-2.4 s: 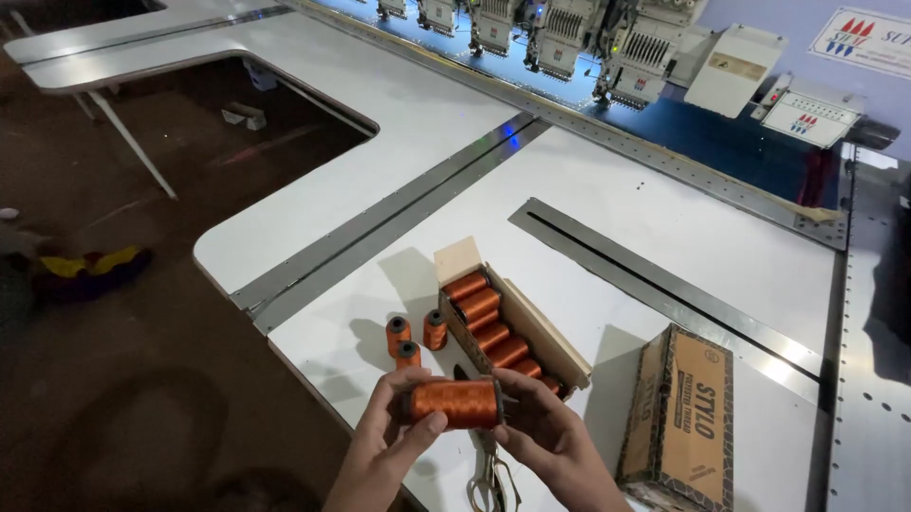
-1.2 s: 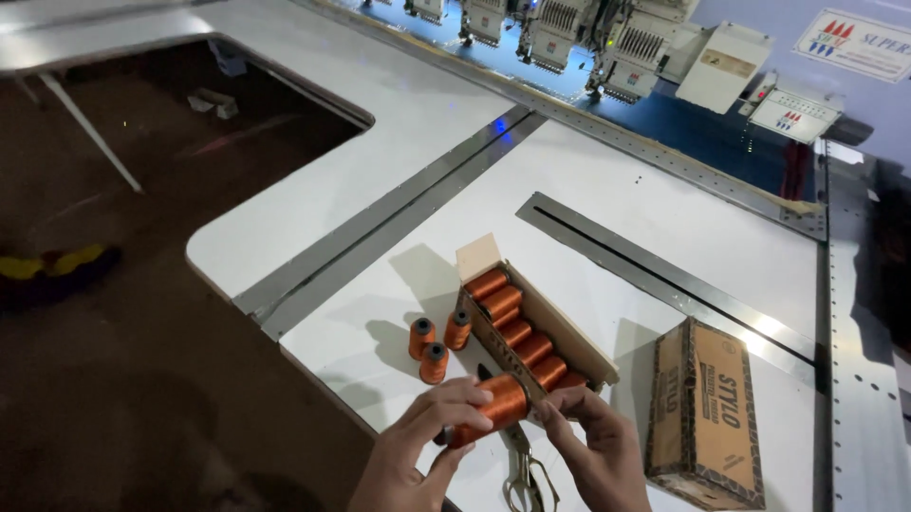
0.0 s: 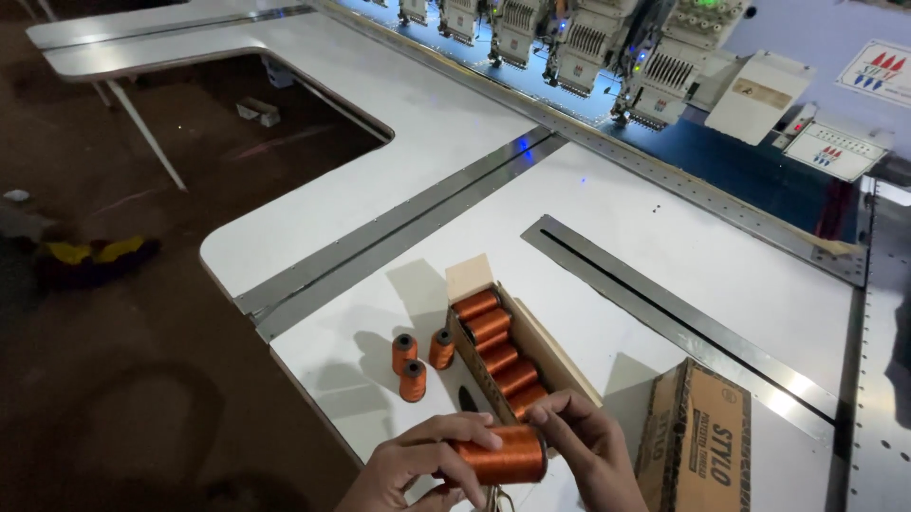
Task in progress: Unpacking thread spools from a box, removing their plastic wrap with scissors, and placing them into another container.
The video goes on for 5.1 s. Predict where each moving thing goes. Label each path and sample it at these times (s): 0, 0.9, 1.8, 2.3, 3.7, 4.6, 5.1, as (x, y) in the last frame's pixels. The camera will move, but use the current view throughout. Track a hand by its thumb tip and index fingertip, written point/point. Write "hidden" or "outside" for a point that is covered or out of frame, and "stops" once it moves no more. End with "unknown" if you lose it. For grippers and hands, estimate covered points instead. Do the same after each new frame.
orange thread spool: (498, 455) (447, 385) (444, 361) (449, 368) (454, 411) (430, 373) (440, 382)
left hand: (471, 479)/(477, 496) (423, 406)/(418, 396) (426, 391)/(426, 381) (426, 399)/(425, 400) (452, 426)/(459, 386) (432, 383)/(431, 349) (439, 399)/(440, 356)
right hand: (533, 408)/(532, 420) (522, 355)/(501, 364) (491, 393)/(496, 395) (495, 403)/(504, 378) (520, 382)/(506, 386) (513, 389)/(514, 407) (498, 388)/(500, 403)

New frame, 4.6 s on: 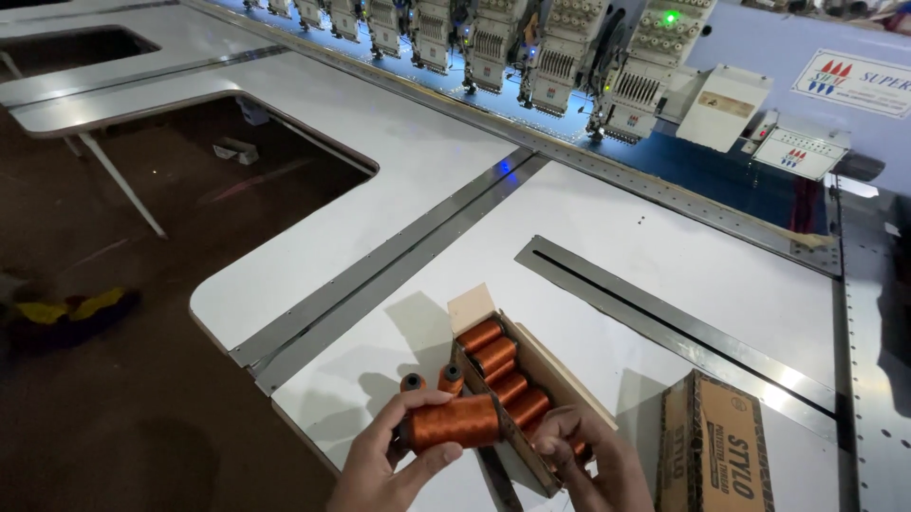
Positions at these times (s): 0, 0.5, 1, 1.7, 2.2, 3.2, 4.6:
orange thread spool: (453, 424) (463, 432) (478, 457) (481, 437) (483, 433) (494, 434) (494, 425)
left hand: (458, 436)/(450, 397) (467, 452)/(461, 404) (477, 480)/(478, 431) (477, 445)/(472, 407) (483, 444)/(470, 408) (496, 445)/(480, 411) (498, 447)/(477, 405)
right hand: (539, 433)/(542, 450) (522, 431)/(526, 446) (538, 409)/(533, 426) (522, 446)/(515, 405) (564, 401)/(511, 394) (587, 387)/(517, 399) (529, 434)/(522, 386)

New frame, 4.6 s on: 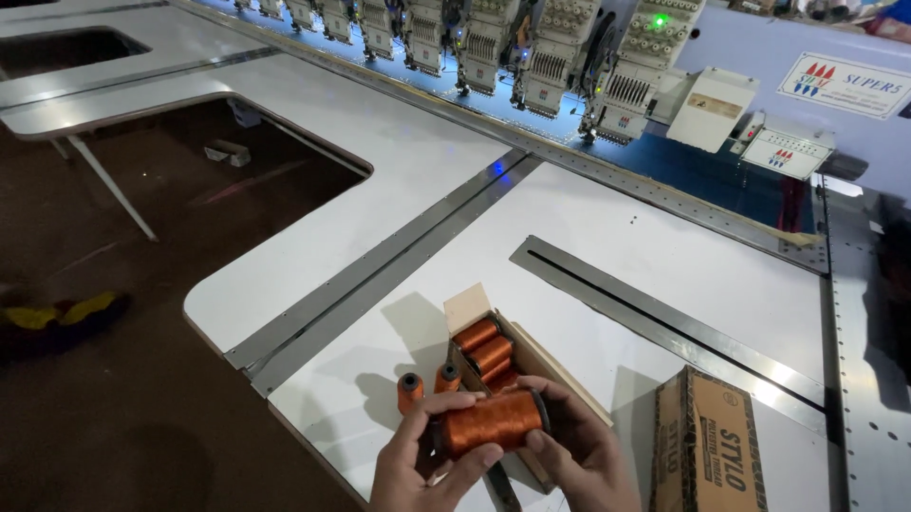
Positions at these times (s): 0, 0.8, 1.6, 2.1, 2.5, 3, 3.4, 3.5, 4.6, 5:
left hand: (497, 444)/(475, 403) (501, 455)/(483, 412) (488, 447)/(480, 410) (495, 444)/(491, 404) (494, 440)/(490, 398) (498, 442)/(489, 394) (495, 441)/(487, 397) (497, 442)/(492, 399) (476, 443)/(476, 399) (491, 447)/(503, 409)
right hand: (527, 431)/(520, 384) (540, 447)/(540, 390) (557, 416)/(547, 410) (559, 405)/(550, 406) (545, 422)/(537, 402) (550, 427)/(550, 430) (549, 422)/(544, 403) (547, 425)/(541, 403) (534, 428)/(523, 408) (531, 415)/(536, 414)

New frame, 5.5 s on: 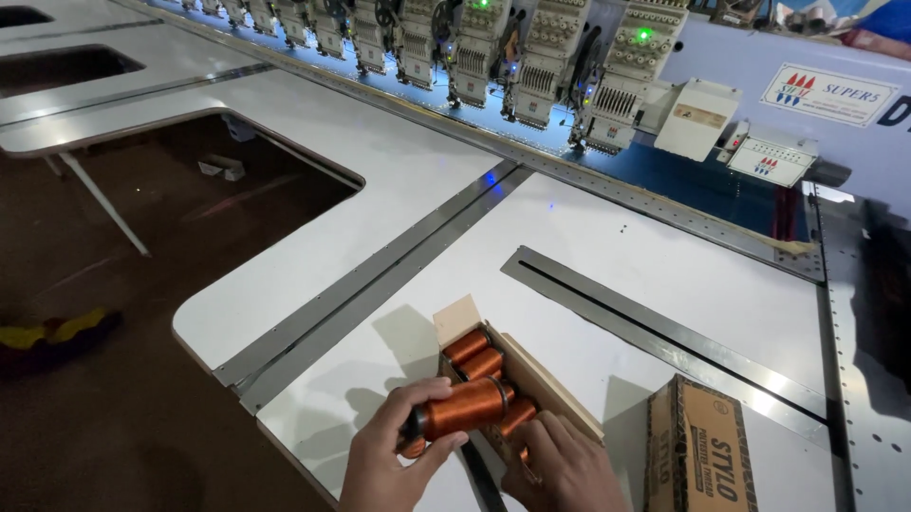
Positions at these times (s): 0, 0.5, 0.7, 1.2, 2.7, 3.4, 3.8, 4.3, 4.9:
orange thread spool: (461, 408) (487, 447) (508, 452) (504, 376) (496, 390) stops
orange thread spool: (413, 447) (413, 447) (413, 447) (415, 432) (439, 429) (460, 442) (479, 450) (467, 436) (451, 426)
left hand: (462, 437)/(449, 391) (486, 441)/(471, 445) (465, 440)/(469, 448) (422, 449)/(425, 419) (437, 440)/(435, 407) (464, 465)/(452, 416) (492, 479)/(474, 426) (477, 457)/(460, 412) (465, 453)/(441, 409)
right hand: (526, 454)/(522, 454) (524, 448)/(514, 451) (538, 436)/(531, 447) (530, 377)/(527, 377) (490, 459)/(485, 440) (504, 450)/(497, 450) (513, 426)/(539, 456) (513, 434)/(511, 454) (531, 430)/(523, 416)

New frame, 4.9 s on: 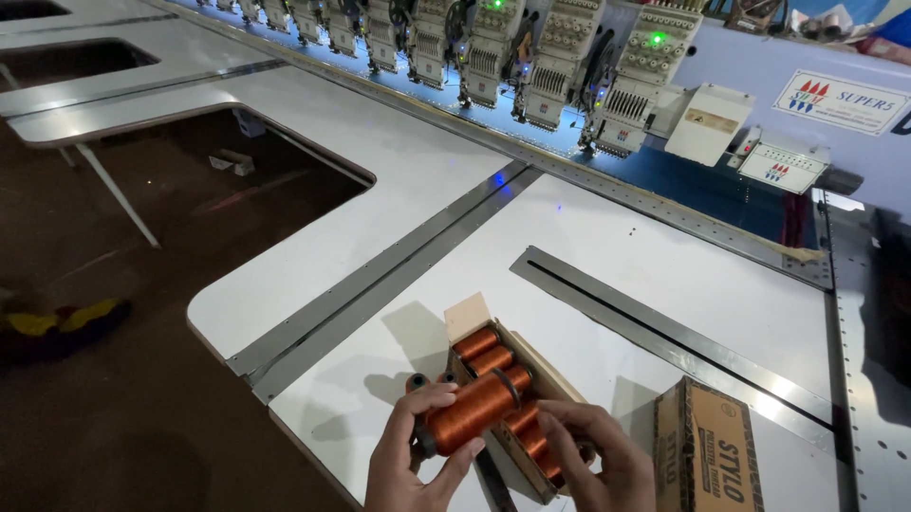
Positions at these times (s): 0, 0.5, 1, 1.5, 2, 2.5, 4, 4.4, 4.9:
orange thread spool: (470, 412) (485, 424) (475, 424) (497, 431) (480, 421) (486, 424) (466, 446) (495, 458) (534, 404)
left hand: (479, 442)/(456, 399) (502, 455)/(479, 418) (494, 448)/(462, 412) (498, 471)/(493, 434) (481, 456)/(469, 415) (493, 455)/(484, 421) (466, 427)/(452, 434) (511, 436)/(478, 457) (424, 392)/(420, 372)
right hand: (544, 421)/(536, 408) (529, 410)/(525, 417) (529, 414)/(526, 416) (534, 413)/(528, 415) (514, 421)/(526, 434) (522, 410)/(517, 406) (517, 448)/(523, 436) (497, 459)/(497, 431) (538, 399)/(538, 413)

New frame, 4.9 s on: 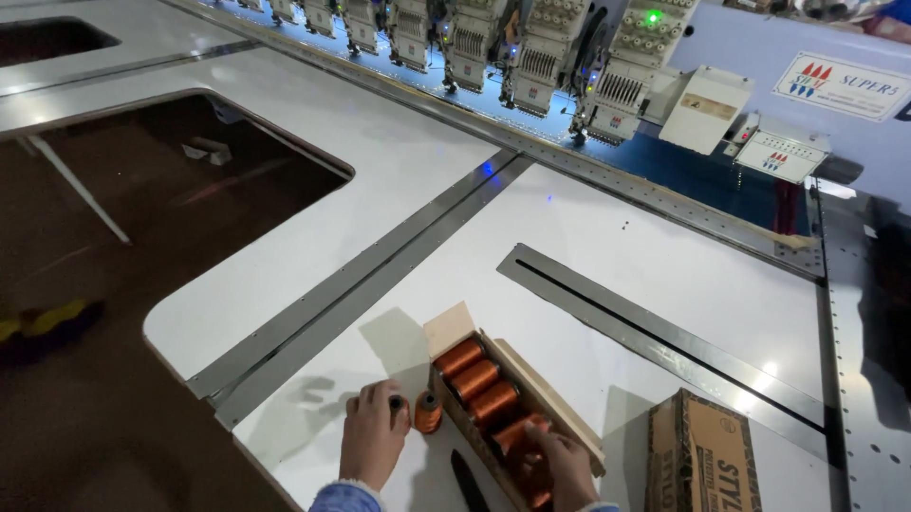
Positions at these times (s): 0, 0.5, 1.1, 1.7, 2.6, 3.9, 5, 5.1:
orange thread spool: (397, 412) (393, 410) (428, 461) outside (451, 497) outside outside outside
left hand: (403, 413)/(399, 391) (391, 421)/(391, 392) (413, 484)/(410, 424) outside/(425, 475) (432, 490)/(431, 482) outside/(447, 510) outside outside
right hand: (527, 420)/(527, 434) (541, 427)/(540, 429) (482, 462)/(476, 414) outside/(486, 453) outside/(489, 451) outside/(503, 490) outside/(502, 507) outside/(504, 505)

